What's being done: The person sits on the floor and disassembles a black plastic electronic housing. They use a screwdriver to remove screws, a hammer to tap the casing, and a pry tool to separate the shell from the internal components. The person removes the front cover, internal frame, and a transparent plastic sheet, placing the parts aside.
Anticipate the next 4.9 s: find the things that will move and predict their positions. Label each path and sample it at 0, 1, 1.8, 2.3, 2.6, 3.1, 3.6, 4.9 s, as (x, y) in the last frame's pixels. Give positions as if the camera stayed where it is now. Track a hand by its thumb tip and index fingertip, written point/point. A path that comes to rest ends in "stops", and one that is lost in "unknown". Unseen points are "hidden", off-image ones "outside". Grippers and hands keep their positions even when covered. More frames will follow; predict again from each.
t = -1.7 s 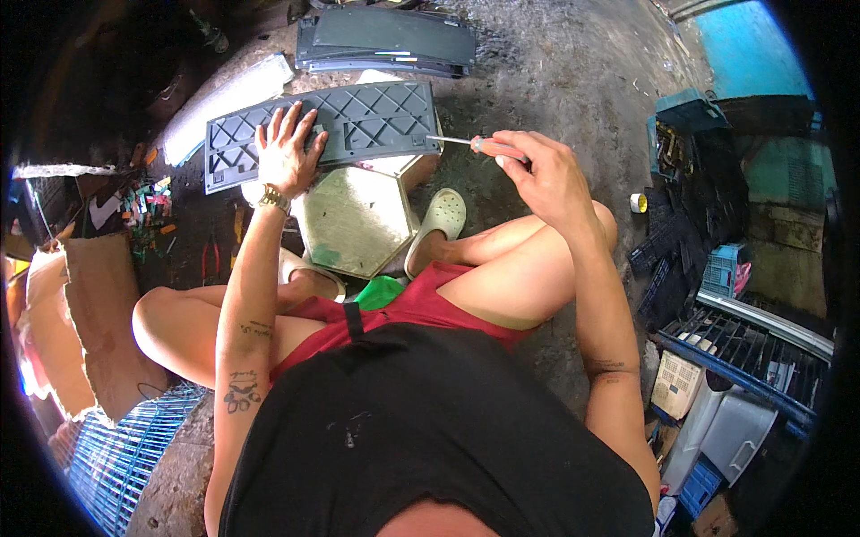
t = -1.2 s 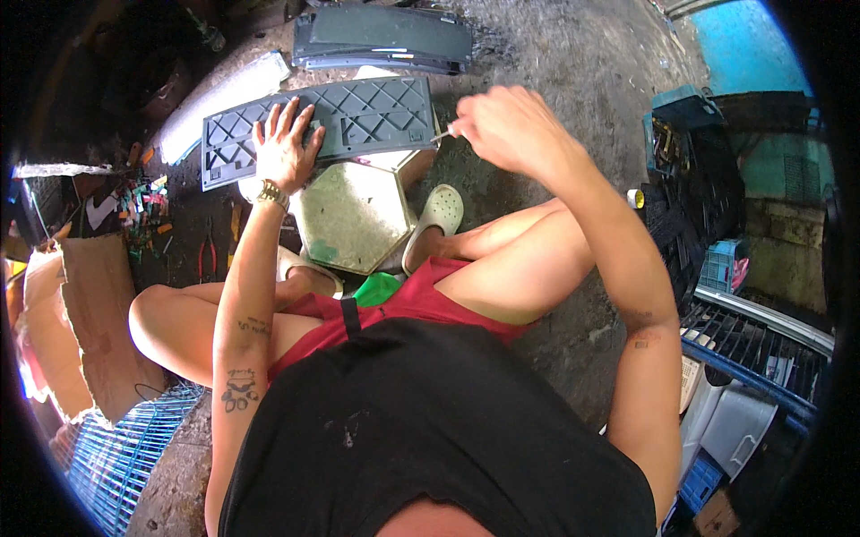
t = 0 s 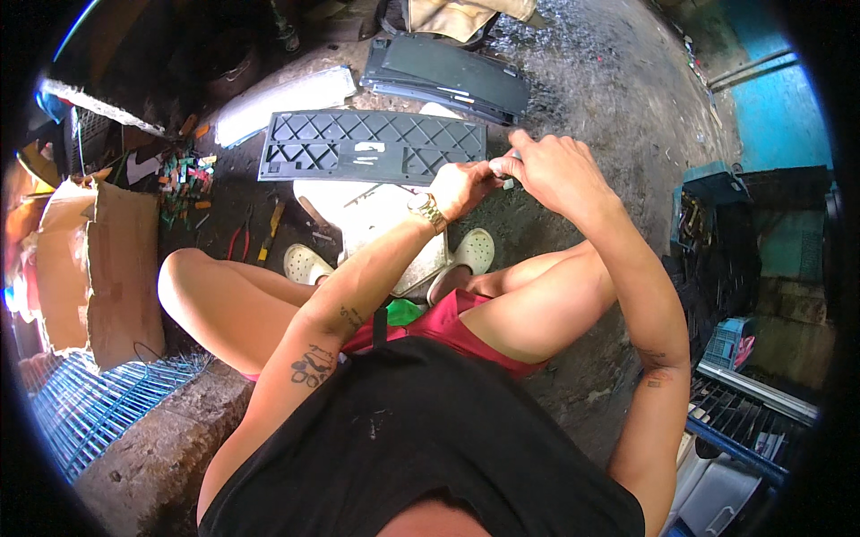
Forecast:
red-handled screwdriver: (497, 166) (467, 208) (539, 143) (541, 157) (525, 153) (514, 146) (509, 144) (393, 233)
yellow-handled claw hammer: (271, 228) (271, 228) (271, 228) (271, 228) (271, 228) (271, 228) (271, 228) (556, 143)
black ribbed keyboard back shell: (374, 148) (374, 148) (381, 133) hidden hidden hidden (359, 154) (452, 138)
left hand: (498, 186)/(492, 176) (317, 102)/(302, 86) (251, 122)/(257, 117) (271, 143)/(280, 139) (283, 148)/(278, 152) (256, 137)/(264, 147) (216, 175)/(216, 186) (353, 194)/(357, 119)
right hand: (516, 170)/(520, 157) (455, 236)/(470, 233) (511, 143)/(516, 141) (516, 157)/(512, 152) (506, 165)/(507, 158) (515, 158)/(518, 166) (495, 152)/(503, 156) (564, 134)/(548, 124)

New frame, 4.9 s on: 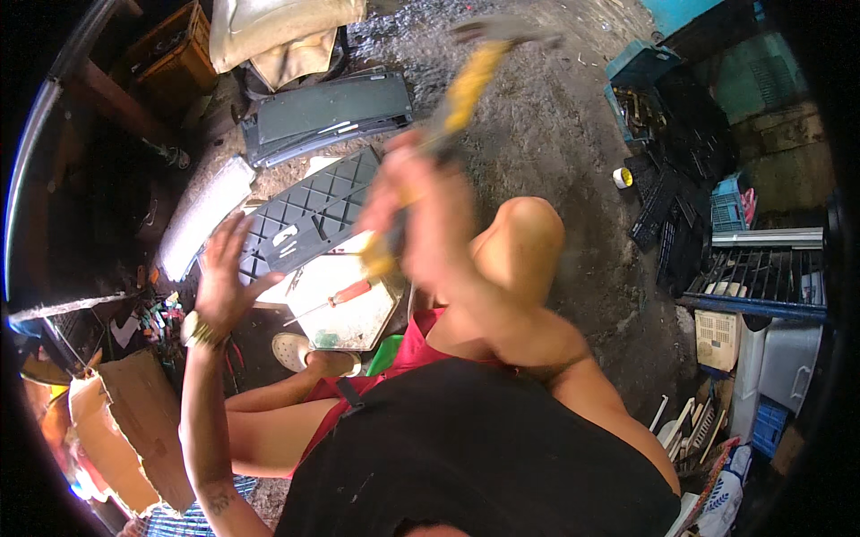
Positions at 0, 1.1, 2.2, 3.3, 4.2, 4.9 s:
yellow-handled claw hammer: (443, 128) (498, 217) (525, 211) (456, 210) (429, 205) (425, 221)
black ribbed keyboard back shell: (302, 222) (413, 147) (403, 154) (409, 157) (295, 227) (298, 234)
left hand: (277, 291)/(247, 224) (381, 150)/(395, 142) (380, 157)/(394, 147) (393, 159)/(403, 152) (275, 262)/(286, 234) (321, 268)/(311, 203)
right hand: (396, 153)/(383, 147) (484, 213)/(486, 213) (496, 193)/(499, 189) (450, 220)/(453, 219) (433, 208)/(433, 196) (352, 295)/(342, 275)

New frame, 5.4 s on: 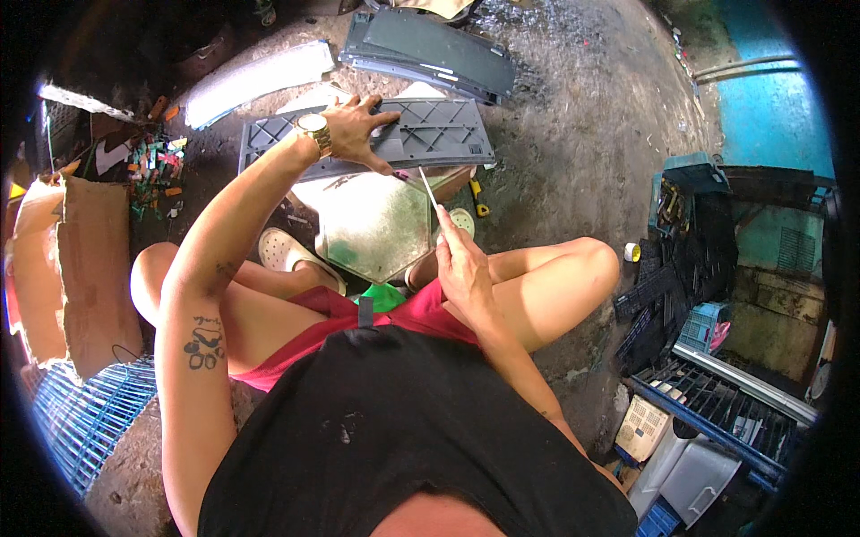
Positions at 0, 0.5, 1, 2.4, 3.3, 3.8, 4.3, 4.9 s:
red-handled screwdriver: (438, 209) (423, 212) (409, 211) (413, 201) (406, 176) (414, 172) (406, 172) (405, 177)
black ribbed keyboard back shell: (365, 138) (364, 142) (368, 138) (365, 140) (366, 137) (364, 127) (433, 95) (533, 62)
left hand: (385, 179)/(394, 114) (380, 183)/(397, 116) (373, 178)/(394, 117) (390, 190)/(401, 133) (395, 176)/(405, 122) (373, 144)/(406, 117) (453, 117)/(471, 96) (500, 113)/(514, 100)
right hand: (441, 240)/(442, 209) (430, 236)/(428, 207) (408, 237)/(413, 209) (420, 228)/(413, 194) (419, 187)/(425, 176) (425, 193)/(433, 178) (409, 199)/(419, 179) (410, 198)/(417, 178)

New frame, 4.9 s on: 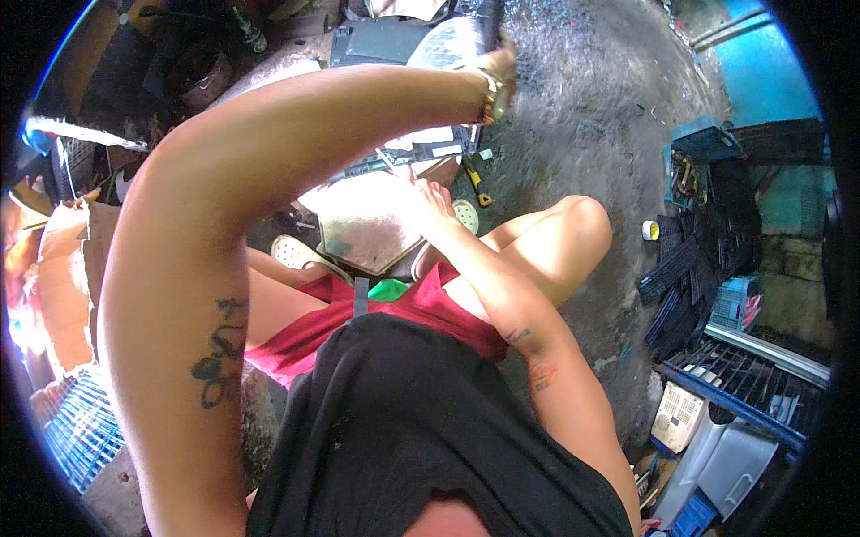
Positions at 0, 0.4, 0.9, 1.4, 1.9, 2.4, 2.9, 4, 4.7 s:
red-handled screwdriver: (396, 172) (394, 172) (390, 172) (382, 165) (384, 164) (388, 170) (398, 176) (392, 174) (509, 170)
black ribbed keyboard back shell: (490, 40) (560, 8) (406, 50) (366, 59) (363, 67) (359, 65) outside (505, 1) (495, 48)
transparent plastic circuit sheet: (446, 47) (484, 57) hidden hidden hidden hidden (455, 44) hidden (473, 22)
left hand: (467, 95)/(482, 81) (543, 110)/(540, 101) (417, 70)/(410, 69) (360, 69)/(385, 65) (353, 79)/(376, 65) (366, 82)/(383, 66) (502, 76)/(498, 70) (504, 65)/(513, 66) (486, 68)/(489, 67)
right hand: (404, 191)/(409, 172) (397, 196)/(400, 196) (394, 185)/(399, 172) (387, 183)/(393, 163) (388, 185)/(394, 167) (393, 186)/(400, 171) (399, 187)/(408, 175) (396, 186)/(402, 182) (476, 164)/(491, 166)

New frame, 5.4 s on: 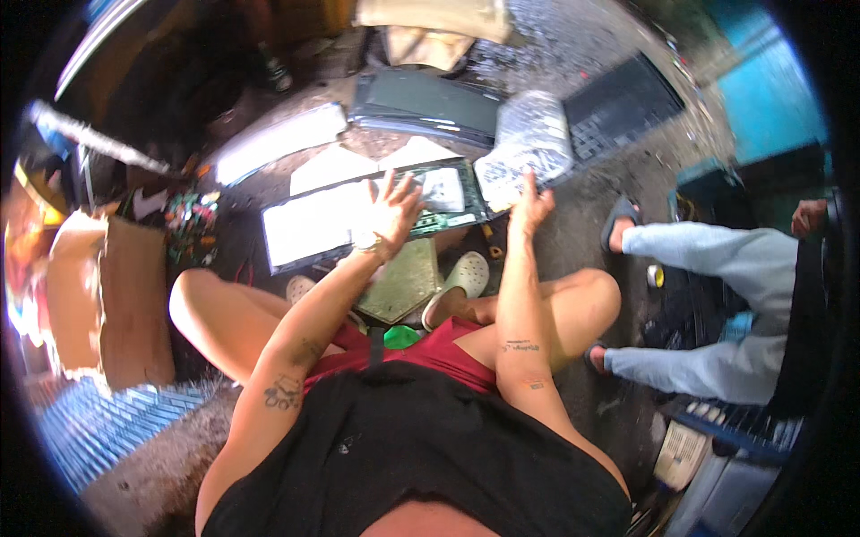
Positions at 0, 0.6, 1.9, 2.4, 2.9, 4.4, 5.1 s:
red-handled screwdriver: (532, 196) hidden (589, 221) hidden hidden (581, 165) (551, 200)
black ribbed keyboard back shell: (598, 118) (586, 130) (644, 201) (399, 116) (430, 207) (380, 199) (390, 174)
black keyboard front with keys: (376, 217) (376, 217) (252, 120) (162, 186) (215, 173) hidden hidden
white rubber key membrane: (349, 217) (41, 305) hidden hidden hidden hidden hidden
transparent plastic circuit sheet: (527, 145) (524, 149) (641, 195) hidden hidden hidden (396, 186)
left hand: (419, 209)/(417, 188) (53, 298)/(41, 270) (204, 115)/(203, 107) (130, 207)/(114, 195) (168, 190)/(160, 170) (365, 226)/(363, 180) (329, 194)/(326, 178)
right hand: (526, 171)/(528, 177) (534, 170)/(531, 182) (626, 195)/(615, 192) (470, 182)/(476, 172) (407, 232)/(433, 200) (564, 162)/(557, 157) (555, 164)/(532, 155)

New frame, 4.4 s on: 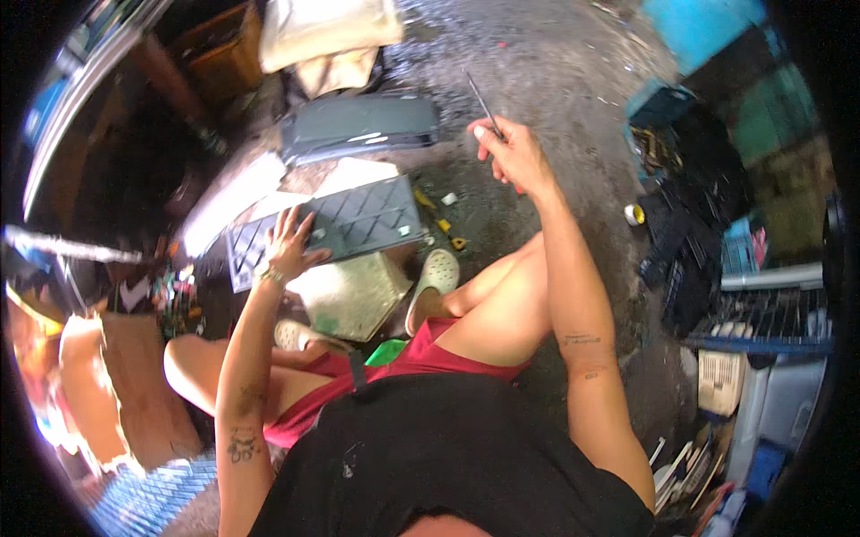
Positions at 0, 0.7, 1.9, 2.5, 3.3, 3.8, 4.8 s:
red-handled screwdriver: (497, 130) (479, 175) (434, 167) (476, 122) (424, 168) (416, 168) (345, 176)
black ribbed keyboard back shell: (329, 228) (320, 203) (318, 241) (326, 247) (328, 235) (326, 235) hidden
transparent plastic circuit sheet: hidden (329, 213) (314, 242) (323, 247) (328, 235) (327, 236) hidden
white tape label: hidden (444, 129) (415, 152) (448, 118) hidden hidden hidden
left hand: (323, 257)/(309, 216) (273, 239)/(267, 226) (375, 204)/(352, 178) (387, 180)/(377, 193) (103, 365)/(98, 360) (260, 286)/(255, 253) unknown
right hand: (478, 134)/(471, 132) (469, 140)/(448, 139) (426, 142)/(424, 145) (456, 104)/(455, 111) (420, 185)/(418, 176) (423, 166)/(420, 156) (347, 167)/(345, 162)

